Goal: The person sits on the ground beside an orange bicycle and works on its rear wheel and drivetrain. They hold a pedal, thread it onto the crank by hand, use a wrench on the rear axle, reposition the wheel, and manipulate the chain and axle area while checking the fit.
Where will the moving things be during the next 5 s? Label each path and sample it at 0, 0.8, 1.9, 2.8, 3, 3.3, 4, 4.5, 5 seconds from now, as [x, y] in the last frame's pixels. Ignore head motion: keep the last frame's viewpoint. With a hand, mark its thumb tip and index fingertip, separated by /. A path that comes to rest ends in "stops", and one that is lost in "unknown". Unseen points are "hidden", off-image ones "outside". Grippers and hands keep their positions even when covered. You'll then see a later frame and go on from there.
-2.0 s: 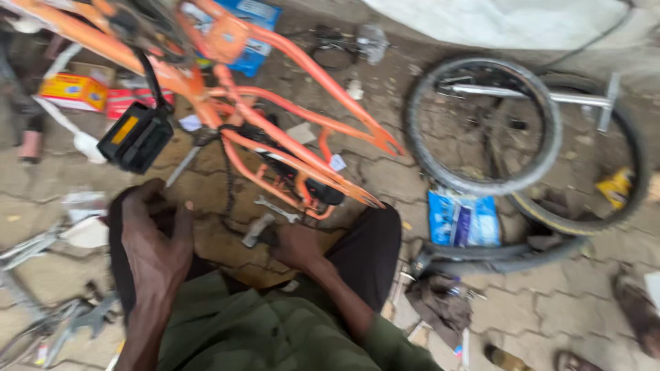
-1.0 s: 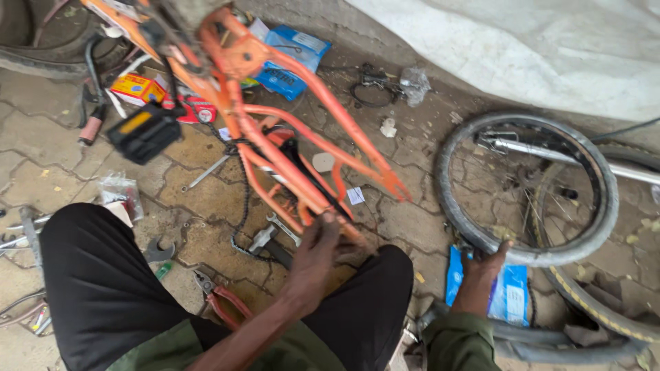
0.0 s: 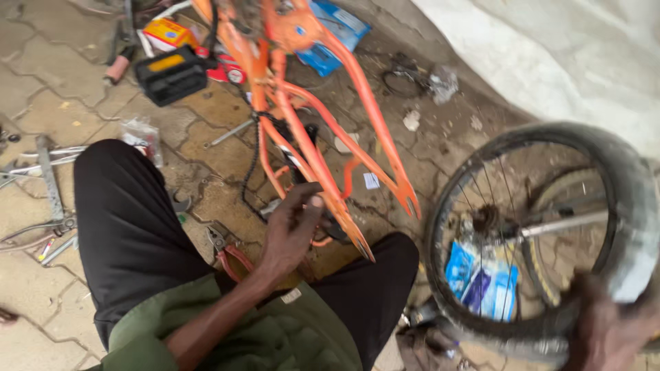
bicycle wheel with grey wrapped tyre: [536, 232] [416, 211] [335, 236] [335, 236] [335, 236] [335, 236] [393, 264] [469, 230] [460, 224]
bicycle chain: [251, 170] [274, 150] [310, 235] [276, 85] [321, 72] [309, 132] [299, 183] [313, 184] [308, 168]
left hand: [316, 204]/[322, 200] [265, 159]/[264, 149] [231, 124]/[238, 113] outside outside outside [382, 338]/[350, 228] [399, 314]/[401, 258] [404, 322]/[399, 255]
right hand: [577, 283]/[624, 272] [421, 275]/[455, 258] [379, 332]/[390, 311] [344, 120]/[351, 111] [429, 178]/[435, 181] [436, 230]/[434, 234] [401, 275]/[467, 266] [483, 215]/[525, 197] [488, 209]/[521, 181]

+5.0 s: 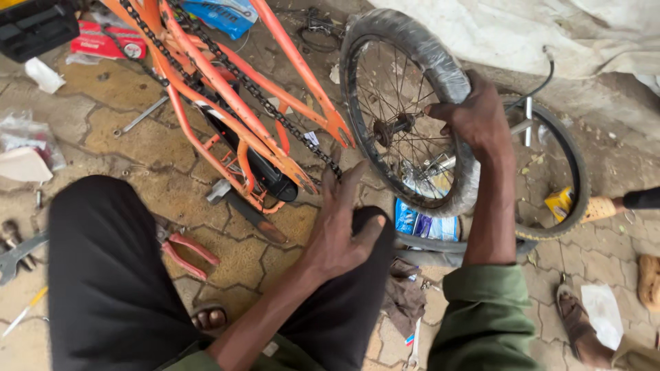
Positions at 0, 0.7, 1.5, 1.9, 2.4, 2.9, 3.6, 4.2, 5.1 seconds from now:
bicycle wheel with grey wrapped tyre: [407, 115] [410, 125] [504, 164] [380, 140] [382, 111] [354, 141] [351, 133] [356, 136] [363, 150]
bicycle chain: [253, 93] [255, 89] [241, 101] [220, 88] [226, 91] [273, 114] [275, 103] [272, 95] [273, 128]
left hand: [378, 222]/[360, 161] [395, 230]/[377, 161] [379, 233]/[353, 212] [376, 229]/[350, 215] [382, 244]/[357, 212] [424, 231]/[391, 205] [416, 232]/[382, 193] [358, 213]/[343, 196] [314, 202]/[301, 189]
right hand: [429, 111]/[450, 81] [425, 128]/[447, 128] [529, 160]/[561, 130] [469, 136]/[499, 93] [502, 164]/[518, 123] [458, 190]/[476, 140] [458, 191]/[481, 142] [456, 194]/[478, 143] [444, 235]/[460, 190]

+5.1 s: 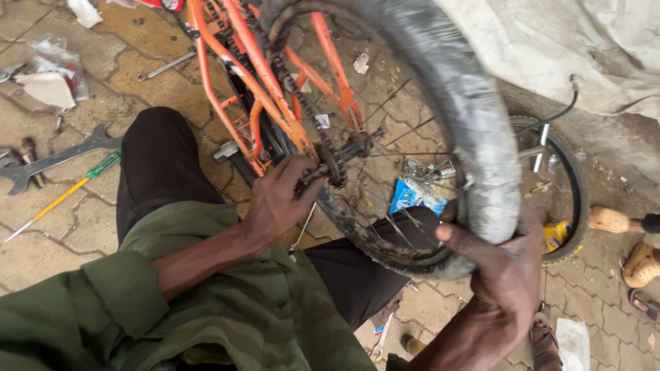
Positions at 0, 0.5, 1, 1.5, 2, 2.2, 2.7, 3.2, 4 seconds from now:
orange bicycle frame: [242, 46] [242, 46] [242, 46] [242, 46] [242, 46] [242, 46] [245, 65] [232, 44] outside
bicycle wheel with grey wrapped tyre: [382, 134] [371, 137] [374, 137] [364, 132] [370, 136] [374, 140] [390, 129] [367, 113] [371, 120]
bicycle chain: [299, 103] [284, 109] stops
left hand: [323, 182]/[313, 167] [313, 183]/[305, 176] [316, 185]/[303, 172] [311, 180]/[290, 169] [312, 184]/[291, 172] [309, 185]/[293, 169] [301, 176]/[282, 159] [290, 167]/[286, 155] [181, 63]/[173, 35]
right hand: [439, 234]/[464, 196] [412, 235]/[436, 190] [432, 232]/[452, 196] [427, 222]/[446, 188] [432, 224]/[451, 190] [436, 228]/[454, 189] [427, 196]/[451, 147] [436, 185]/[467, 143] [317, 150]/[300, 141]

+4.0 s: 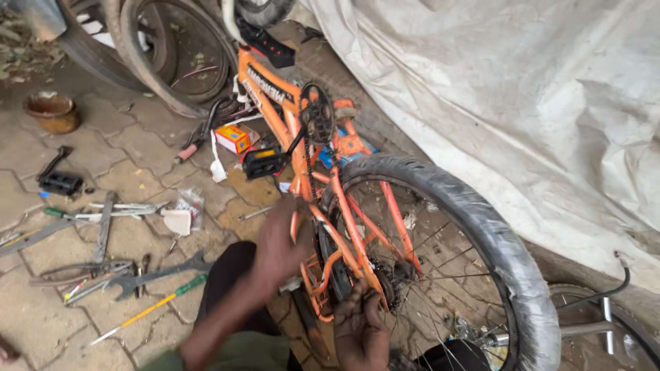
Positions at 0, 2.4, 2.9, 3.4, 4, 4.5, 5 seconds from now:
orange bicycle frame: [315, 165] hidden [312, 177] [301, 171] stops
bicycle chain: [335, 201] [335, 201] [337, 189] [323, 167] [336, 154] [340, 159] [369, 164]
right hand: [380, 293]/[366, 282] [377, 322]/[384, 323] [320, 331]/[324, 335] [347, 142]/[349, 127] [366, 127]/[364, 107] [345, 120]/[339, 89] [335, 81]/[323, 73]

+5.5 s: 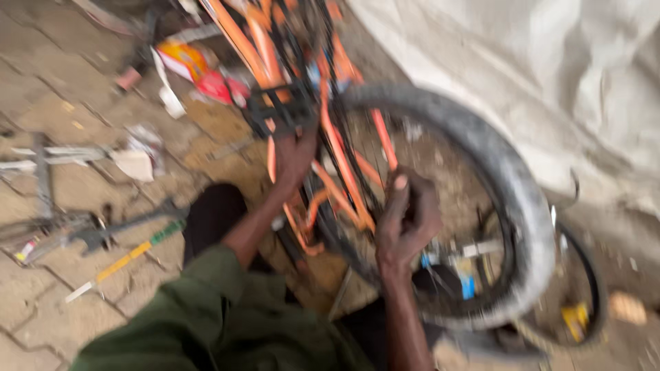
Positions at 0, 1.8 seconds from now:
right hand: [402, 180]/[399, 173] [360, 237]/[367, 233]

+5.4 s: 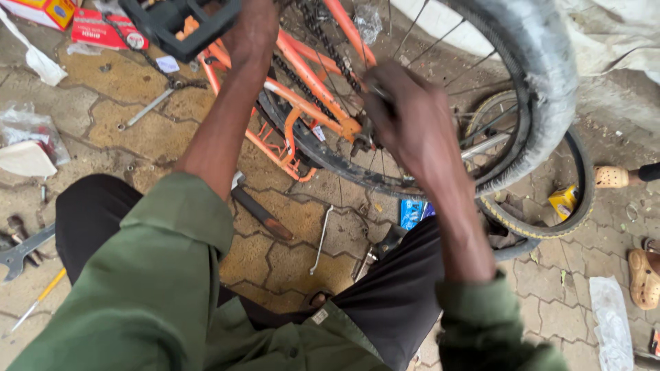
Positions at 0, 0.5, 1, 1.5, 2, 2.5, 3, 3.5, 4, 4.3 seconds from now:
orange bicycle frame: hidden [273, 54] [269, 43] [225, 18] [222, 14] [223, 13] [226, 8] [226, 8] [230, 19] outside
small silver wrench: [373, 91] [373, 178] [327, 197] [380, 133] [383, 144] [317, 131] [376, 164] [369, 135] [375, 149] [373, 152]
right hand: [370, 98]/[378, 83] [370, 191]/[367, 187] [344, 207]/[346, 196] [404, 124]/[390, 118] [401, 151]/[415, 137] [300, 130]/[291, 129] [400, 183]/[393, 178] [372, 101]/[379, 107] [391, 156]/[406, 171] [383, 161]/[386, 174]

